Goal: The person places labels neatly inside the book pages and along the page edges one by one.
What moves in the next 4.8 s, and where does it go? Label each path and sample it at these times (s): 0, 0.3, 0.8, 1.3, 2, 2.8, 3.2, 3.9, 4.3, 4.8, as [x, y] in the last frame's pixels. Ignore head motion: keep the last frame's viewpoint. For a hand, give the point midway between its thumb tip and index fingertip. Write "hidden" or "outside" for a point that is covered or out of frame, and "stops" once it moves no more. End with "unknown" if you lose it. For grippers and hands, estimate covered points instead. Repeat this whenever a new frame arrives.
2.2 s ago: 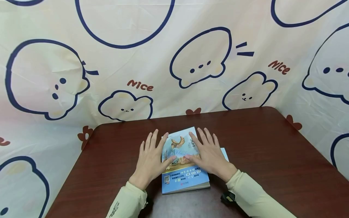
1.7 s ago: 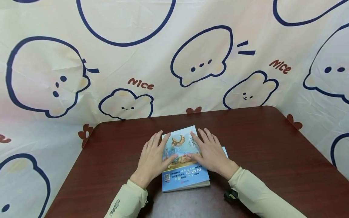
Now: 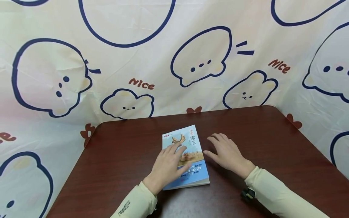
blue illustrated paperback book: [183, 157] [183, 157] [183, 157] [183, 158] [183, 158] [183, 157] [183, 157] [177, 156] [168, 156] [168, 157]
left hand: [185, 156] [188, 161] [192, 174] [190, 178] [191, 178] [190, 168] [180, 168] [164, 162] [155, 160] [156, 169]
right hand: [203, 145] [203, 146] [204, 149] [203, 151] [203, 153] [203, 155] [199, 164] stops

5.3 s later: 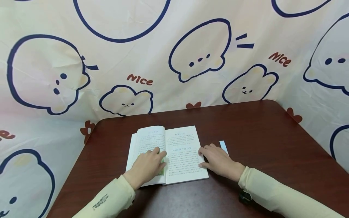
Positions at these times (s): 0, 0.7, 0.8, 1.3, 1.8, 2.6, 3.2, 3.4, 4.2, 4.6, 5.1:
left hand: [161, 161] [165, 152] [165, 152] [165, 152] [164, 152] [169, 157] stops
right hand: [196, 161] [196, 162] [196, 162] [196, 161] [195, 161] [195, 161] [195, 161] [196, 162] [202, 151] [211, 144] [215, 145]

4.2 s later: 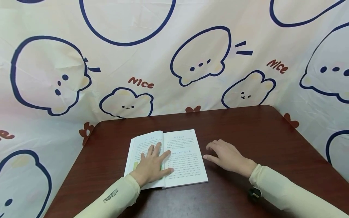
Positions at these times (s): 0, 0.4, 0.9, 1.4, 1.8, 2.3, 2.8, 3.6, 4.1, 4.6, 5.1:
right hand: [202, 154] [210, 147] [214, 148] [216, 151] [215, 153] [216, 153] [217, 153] [218, 154] [218, 153] [217, 151] [216, 147]

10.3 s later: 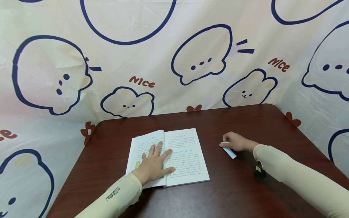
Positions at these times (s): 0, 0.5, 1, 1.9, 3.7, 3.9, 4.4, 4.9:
single light blue sticky label: hidden hidden hidden [228, 133] [219, 138] [218, 140] [213, 138] [205, 140]
right hand: [220, 144] [220, 144] [220, 142] [222, 135] [216, 138] [214, 140] [210, 139] [204, 142]

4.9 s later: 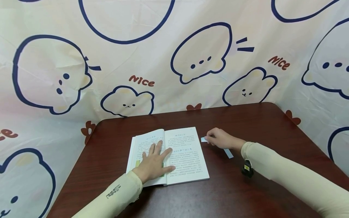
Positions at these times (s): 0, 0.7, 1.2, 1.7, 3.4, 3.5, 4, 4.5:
single light blue sticky label: [205, 139] [200, 145] [197, 146] stops
right hand: [203, 141] [198, 146] [195, 148] stops

